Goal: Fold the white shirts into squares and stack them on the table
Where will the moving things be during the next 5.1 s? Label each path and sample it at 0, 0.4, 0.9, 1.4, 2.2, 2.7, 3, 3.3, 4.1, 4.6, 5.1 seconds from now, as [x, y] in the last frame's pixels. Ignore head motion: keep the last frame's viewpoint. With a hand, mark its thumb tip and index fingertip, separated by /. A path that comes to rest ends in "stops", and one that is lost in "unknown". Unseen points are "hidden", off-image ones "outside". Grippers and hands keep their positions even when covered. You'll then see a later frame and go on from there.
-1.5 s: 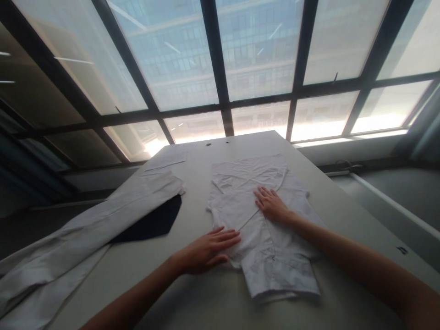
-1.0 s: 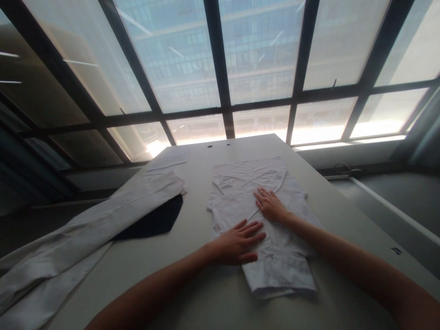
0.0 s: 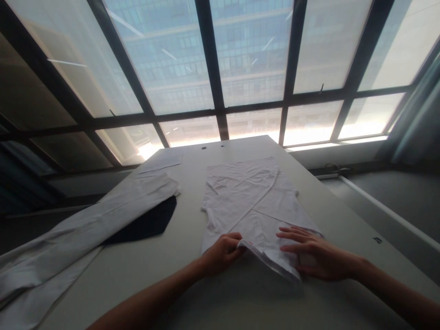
left hand: [247, 247]/[248, 258] [244, 235]/[234, 251] [240, 237]/[238, 220] [260, 237]/[268, 226] [250, 264]/[249, 234] [244, 241]/[246, 229] [243, 203]/[243, 194] [243, 205]/[244, 194] [233, 205]/[229, 195] [224, 209]/[225, 199] [226, 234]/[234, 219]
right hand: [302, 269]/[283, 249] [290, 245]/[287, 246] [282, 228]/[290, 238] [281, 220]/[272, 212] [268, 246]/[264, 221] [266, 234]/[264, 216] [248, 208]/[245, 195] [241, 196]/[238, 189] [259, 179]/[259, 173] stops

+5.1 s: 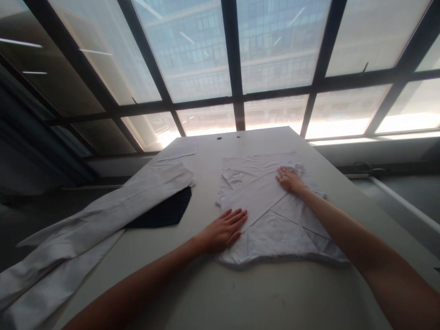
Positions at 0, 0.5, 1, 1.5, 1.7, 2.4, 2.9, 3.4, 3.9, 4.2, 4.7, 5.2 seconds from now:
left hand: [241, 234]/[250, 219] [238, 234]/[246, 220] [279, 252]/[294, 238] [286, 270]/[302, 253] [287, 272]/[302, 253] [268, 239]/[286, 232] [266, 235]/[273, 216] [265, 231]/[273, 216] [264, 231]/[273, 216] [264, 231]/[273, 217] [267, 232]/[277, 227] [277, 250]/[289, 241]
right hand: [278, 176]/[279, 169] [291, 172]/[286, 165] [296, 201]/[287, 190] [295, 206]/[287, 195] [289, 218]/[277, 203] [291, 230]/[273, 213] [285, 228]/[272, 213] [275, 234]/[269, 213] [278, 229]/[271, 212] [290, 219]/[281, 205] [288, 220]/[278, 211] [288, 226]/[273, 217]

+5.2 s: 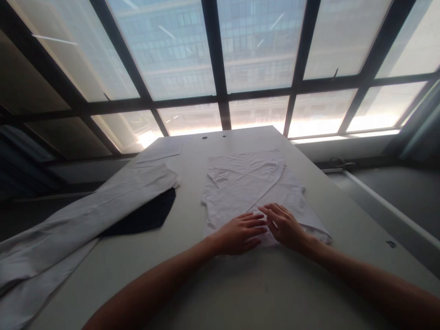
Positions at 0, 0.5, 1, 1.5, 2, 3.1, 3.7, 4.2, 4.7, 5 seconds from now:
left hand: [261, 242]/[272, 233] [259, 260]/[271, 235] [234, 247]/[241, 245] [229, 265]/[229, 267] [238, 251]/[248, 250] [240, 256]/[256, 244] [243, 214]/[251, 202] [281, 235]/[300, 230] [282, 240]/[299, 233] [265, 203]/[268, 192]
right hand: [271, 219]/[257, 211] [275, 221]/[259, 208] [275, 220]/[258, 209] [272, 220]/[258, 211] [287, 203]/[283, 205] [310, 186]/[310, 178] [305, 188]/[307, 181] [302, 189]/[305, 187] [297, 187]/[303, 194] [294, 191]/[293, 190]

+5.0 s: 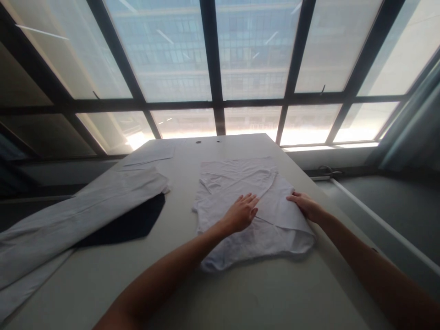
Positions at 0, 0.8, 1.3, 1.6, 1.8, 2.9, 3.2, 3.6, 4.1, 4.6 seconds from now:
white shirt: [245, 207] [237, 208] [237, 208] [237, 209] [236, 208] [234, 210] stops
left hand: [257, 210]/[260, 200] [253, 210]/[254, 200] [253, 209]/[255, 201] [247, 199]/[251, 193] [249, 185]/[249, 181] [244, 166]/[244, 160] [262, 179]/[263, 171] [256, 178]/[250, 169] [250, 186]/[247, 175] [246, 195]/[248, 182]
right hand: [285, 199]/[284, 197] [265, 199]/[261, 187] [255, 208]/[251, 198] [257, 208]/[252, 199] [258, 210]/[253, 202] [286, 260]/[266, 245] [274, 239]/[268, 241] [263, 219]/[260, 205] stops

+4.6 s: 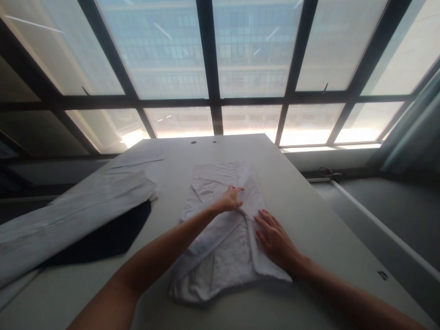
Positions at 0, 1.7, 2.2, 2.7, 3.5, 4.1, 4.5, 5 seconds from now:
left hand: [241, 203]/[244, 189] [255, 172]/[246, 169] unknown
right hand: [259, 231]/[253, 218] [258, 233]/[252, 219] [258, 233]/[252, 219] [258, 233]/[252, 219] [258, 234]/[252, 219] [258, 236]/[250, 219] [256, 242]/[249, 220] [254, 262]/[245, 232]

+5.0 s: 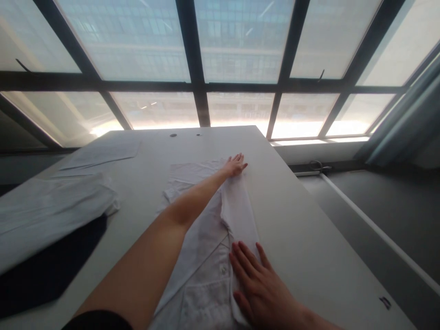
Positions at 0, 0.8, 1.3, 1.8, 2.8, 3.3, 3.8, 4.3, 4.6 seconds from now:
white shirt: [203, 237] [203, 237] [203, 237] [205, 235] [216, 230] [219, 228] [226, 223] [233, 221] [232, 219]
left hand: [248, 166]/[247, 158] [242, 183]/[242, 174] [242, 172]/[244, 166] [250, 233]/[263, 220] [261, 213]/[262, 197] [260, 211]/[261, 195] [236, 189]/[239, 179] [224, 193]/[219, 181] [237, 191]/[239, 179]
right hand: [238, 295]/[228, 256] outside/[211, 292] [245, 287]/[232, 254] [221, 305]/[216, 266] [277, 273]/[256, 260] [256, 222]/[261, 205] [253, 232]/[255, 212] [274, 207]/[261, 197] [258, 187]/[255, 176]

